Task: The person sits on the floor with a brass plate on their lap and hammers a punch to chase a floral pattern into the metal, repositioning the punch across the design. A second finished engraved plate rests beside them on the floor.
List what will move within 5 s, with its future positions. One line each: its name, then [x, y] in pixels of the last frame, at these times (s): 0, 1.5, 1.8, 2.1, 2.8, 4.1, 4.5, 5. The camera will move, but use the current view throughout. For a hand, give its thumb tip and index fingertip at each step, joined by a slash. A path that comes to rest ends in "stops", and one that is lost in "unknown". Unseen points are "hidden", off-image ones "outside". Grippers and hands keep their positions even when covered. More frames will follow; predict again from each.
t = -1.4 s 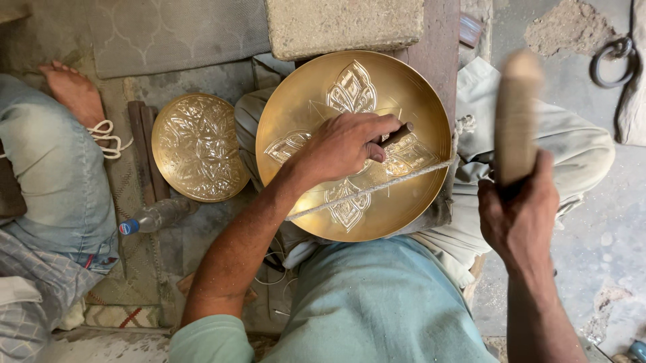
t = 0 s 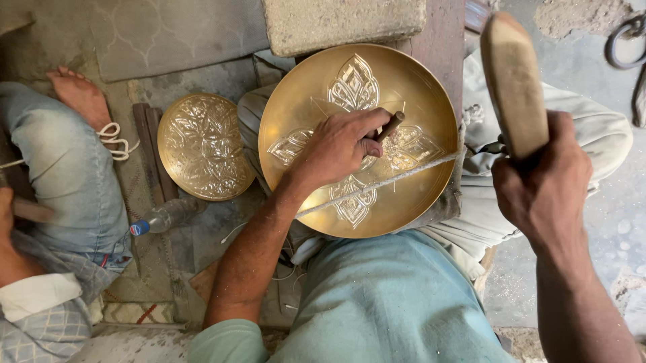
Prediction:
wooden mallet stick: [518, 101] [459, 120] [455, 130] [594, 137] [585, 126] [439, 45] outside outside
metal chasing punch: [386, 130] [367, 136] [354, 144] [254, 158] [310, 106] [350, 91] stops
left hand: [385, 148]/[381, 128] [365, 149]/[366, 130] [357, 156]/[351, 141] [275, 159]/[261, 152] [329, 116]/[310, 94] [360, 108]/[345, 81] stops
right hand: [515, 151]/[521, 127] [497, 120]/[494, 98] [503, 140]/[502, 110] [561, 143]/[576, 142] [541, 128]/[557, 125] [489, 40]/[458, 9] [460, 41]/outside [488, 36]/outside

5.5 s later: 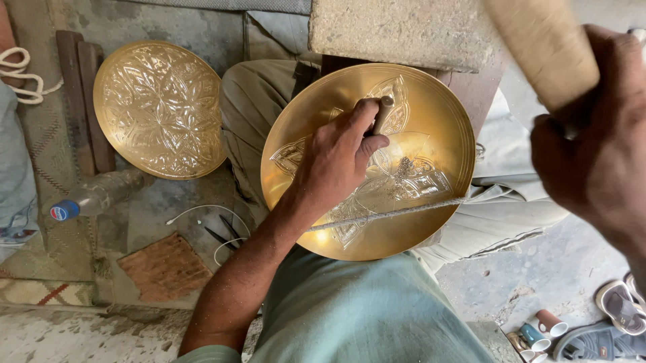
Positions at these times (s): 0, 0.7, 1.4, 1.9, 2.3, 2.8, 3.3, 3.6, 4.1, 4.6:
wooden mallet stick: [550, 50] [537, 53] [500, 86] [495, 73] [544, 47] [567, 42] [515, 43] [538, 39] [510, 38] [514, 35]
metal chasing punch: [381, 118] [377, 117] [375, 120] [375, 119] [375, 119] [373, 120] [371, 121] stops
right hand: [552, 112]/[532, 62] [552, 110]/[546, 43] [543, 107]/[546, 55] [550, 102]/[540, 59] [539, 102]/[534, 50] [536, 95]/[526, 44] [536, 95]/[524, 40] [545, 91]/[533, 32] [551, 81]/[525, 52] [539, 80]/[524, 40]

